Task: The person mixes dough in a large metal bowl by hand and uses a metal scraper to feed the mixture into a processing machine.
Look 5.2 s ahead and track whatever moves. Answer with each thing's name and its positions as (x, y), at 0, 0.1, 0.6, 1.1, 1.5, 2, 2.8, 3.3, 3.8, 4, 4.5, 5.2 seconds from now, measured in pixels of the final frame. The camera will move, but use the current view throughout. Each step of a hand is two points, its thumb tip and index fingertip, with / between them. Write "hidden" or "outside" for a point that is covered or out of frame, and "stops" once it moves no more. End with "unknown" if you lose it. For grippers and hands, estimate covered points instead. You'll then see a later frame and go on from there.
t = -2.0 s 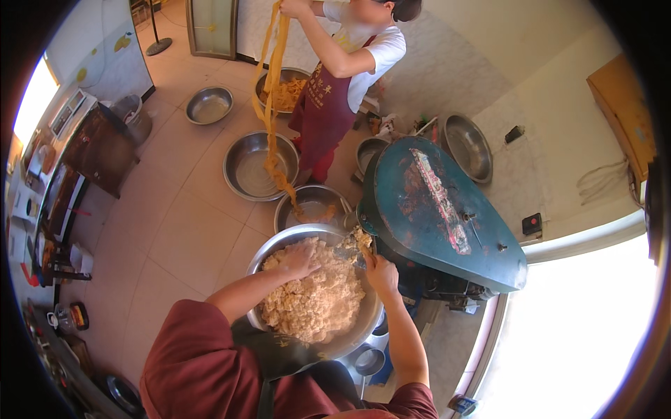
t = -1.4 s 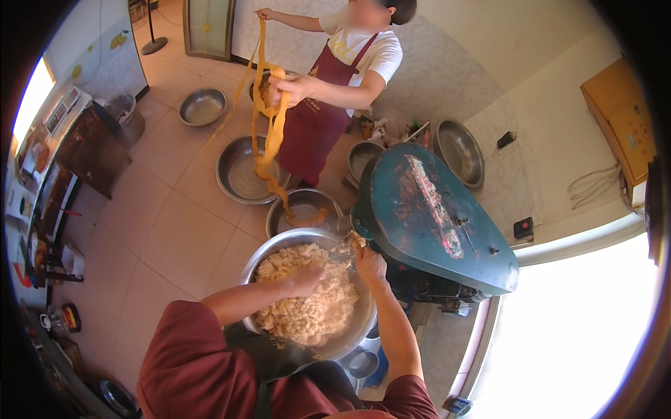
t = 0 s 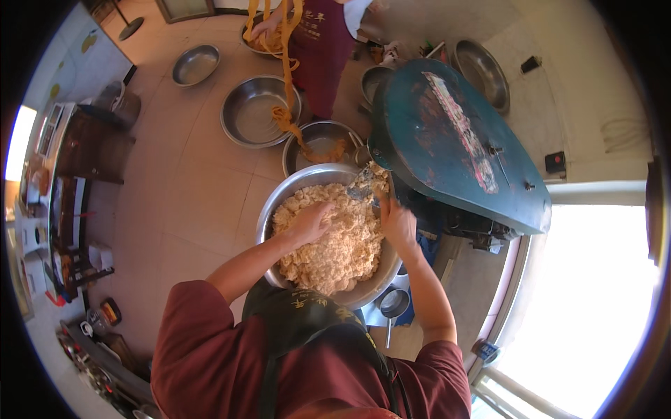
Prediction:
short wooden stick: (381, 196) (370, 196) (386, 182) (382, 184) (377, 178) (382, 183) (397, 214) (390, 251) (362, 245) (364, 244) (377, 180) (392, 200)
crumbly pale dough: (328, 239) (329, 239) (328, 239) (328, 239) (329, 238) (331, 240) (335, 244) (335, 243) (329, 241) (332, 242) (336, 242) (341, 245)
left hand: (329, 225)/(333, 208) (328, 228)/(335, 211) (336, 228)/(340, 210) (345, 220)/(342, 206) (352, 238)/(354, 224) (353, 228)/(361, 208) (359, 224)/(373, 223) (357, 227)/(366, 215) (344, 235)/(352, 222) (343, 236)/(348, 222) (351, 242)/(356, 223) (342, 202)/(361, 188)
right hand: (381, 201)/(380, 186) (379, 202)/(377, 190) (388, 188)/(396, 194) (381, 189)/(390, 192) (376, 179)/(377, 171) (382, 190)/(389, 193) (398, 226)/(401, 225) (390, 259)/(392, 257) (364, 254)/(365, 257) (366, 253)/(367, 255) (378, 191)/(377, 183) (398, 213)/(401, 214)

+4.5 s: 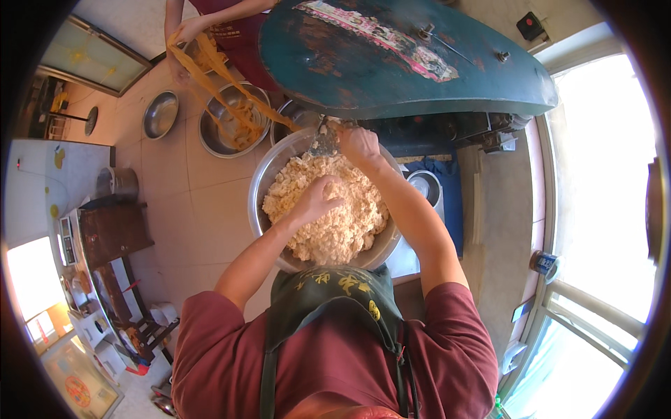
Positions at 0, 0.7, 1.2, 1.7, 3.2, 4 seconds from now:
short wooden stick: (338, 128) (357, 141) (376, 168) (376, 174) (383, 236) (386, 218)
left hand: (340, 201)/(337, 180) (310, 167)/(319, 145) (274, 215)/(263, 211) (300, 198)/(285, 188) (306, 168)/(302, 162) (338, 195)/(315, 181)
right hand: (343, 138)/(340, 131) (369, 150)/(375, 149) (388, 176)/(390, 170) (382, 177)/(385, 174) (383, 248)/(387, 248) (392, 227)/(393, 229)

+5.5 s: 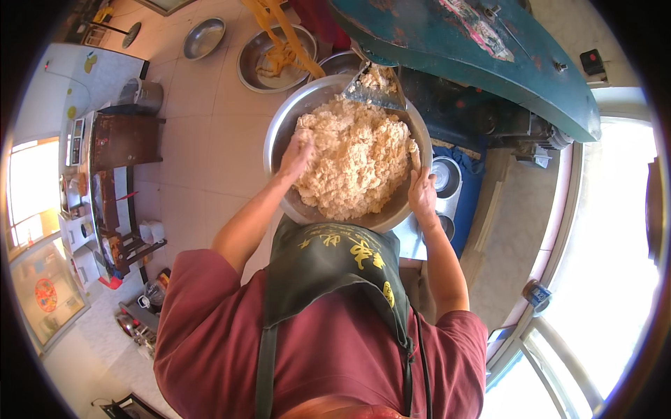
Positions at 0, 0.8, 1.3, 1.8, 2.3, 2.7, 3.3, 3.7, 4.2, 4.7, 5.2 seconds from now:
short wooden stick: (415, 157) (376, 82) (388, 88) (383, 80) (396, 87) (385, 90) (379, 92) (379, 79) (380, 87) (376, 77) (371, 86)
left hand: (311, 138)/(305, 132) (338, 171)/(348, 160) (338, 141)/(339, 124) (341, 138)/(347, 121) (374, 104)/(375, 87) (359, 95)/(366, 90) (355, 140)/(366, 120) (361, 148)/(365, 129) (354, 143)/(358, 117) (356, 152)/(359, 134) (358, 149)/(364, 135)
right hand: (413, 172)/(419, 172) (379, 88)/(390, 91) (386, 89)/(400, 90) (382, 87)/(387, 73) (397, 92)/(409, 99) (386, 90)/(395, 96) (376, 88)/(389, 94) (379, 85)/(391, 90) (382, 88)/(392, 94) (384, 87)/(379, 78) (379, 95)/(377, 82)

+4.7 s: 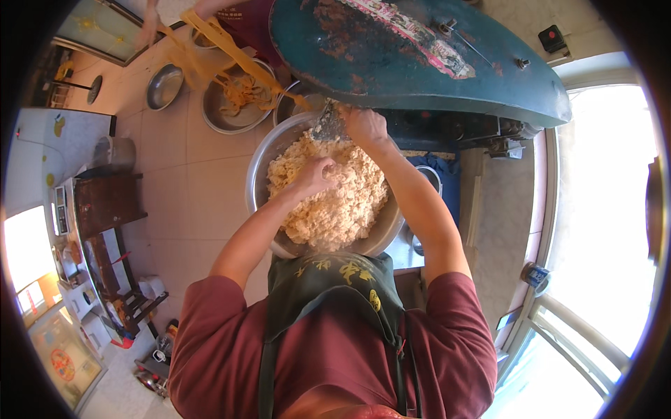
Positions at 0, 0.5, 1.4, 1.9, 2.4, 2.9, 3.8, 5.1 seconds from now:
short wooden stick: (342, 109) (339, 119) (356, 121) (348, 115) (348, 134) (336, 171) (352, 118) (351, 112)
left hand: (336, 186)/(335, 167) (337, 182)/(340, 167) (322, 174)/(329, 153) (321, 179)/(328, 162) (326, 177)/(320, 163) (322, 167)/(315, 159) (309, 160)/(309, 143) (324, 201)/(325, 178)
right hand: (352, 118)/(345, 109) (349, 126)/(344, 114) (359, 126)/(370, 133) (349, 121)/(349, 113) (355, 142)/(360, 141) (343, 175)/(351, 179) (352, 121)/(362, 128) (354, 120)/(358, 119)

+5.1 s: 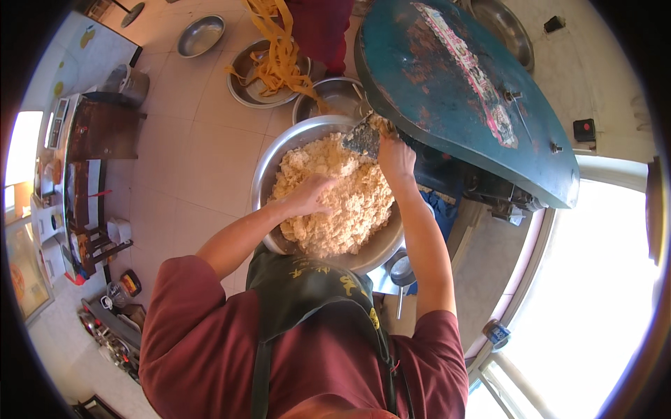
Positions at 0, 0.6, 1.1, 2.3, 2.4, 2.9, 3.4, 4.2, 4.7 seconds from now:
left hand: (329, 207)/(337, 186) (340, 189)/(346, 165) (364, 193)/(364, 159) (358, 149)/(371, 135) (351, 151)/(367, 137) (349, 154)/(367, 143) (357, 164)/(370, 151) (364, 144)/(372, 137) (358, 153)/(372, 135)
right hand: (384, 141)/(387, 141) (379, 144)/(380, 143) (384, 136)/(387, 132) (386, 133)/(390, 139) (385, 135)/(390, 142) (385, 140)/(391, 144) (381, 125)/(392, 118) (394, 137)/(386, 120) (393, 141)/(392, 129)

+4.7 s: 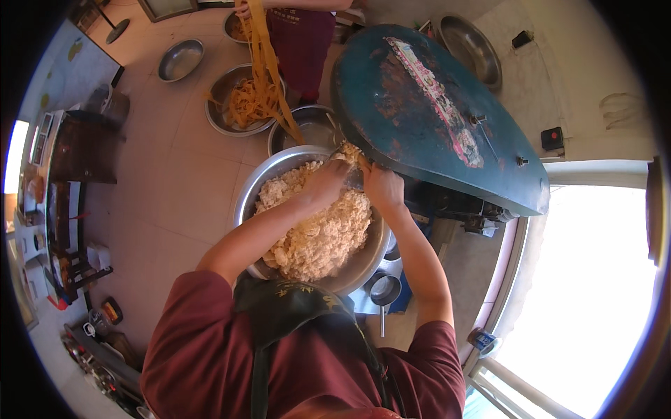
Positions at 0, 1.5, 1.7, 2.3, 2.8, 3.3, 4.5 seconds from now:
short wooden stick: (363, 162) (366, 209) (358, 167) (345, 167) (360, 159) (353, 161) (368, 214)
left hand: (336, 181)/(350, 163) (320, 220)/(325, 203) (320, 221)/(325, 199) (303, 222)/(315, 197) (338, 199)/(337, 173) (331, 200)/(343, 190) (291, 252)/(307, 234)
right hand: (370, 169)/(369, 157) (369, 218)/(372, 217) (360, 178)/(361, 174) (348, 174)/(348, 164) (365, 173)/(367, 171) (355, 165)/(361, 169) (370, 215)/(374, 214)

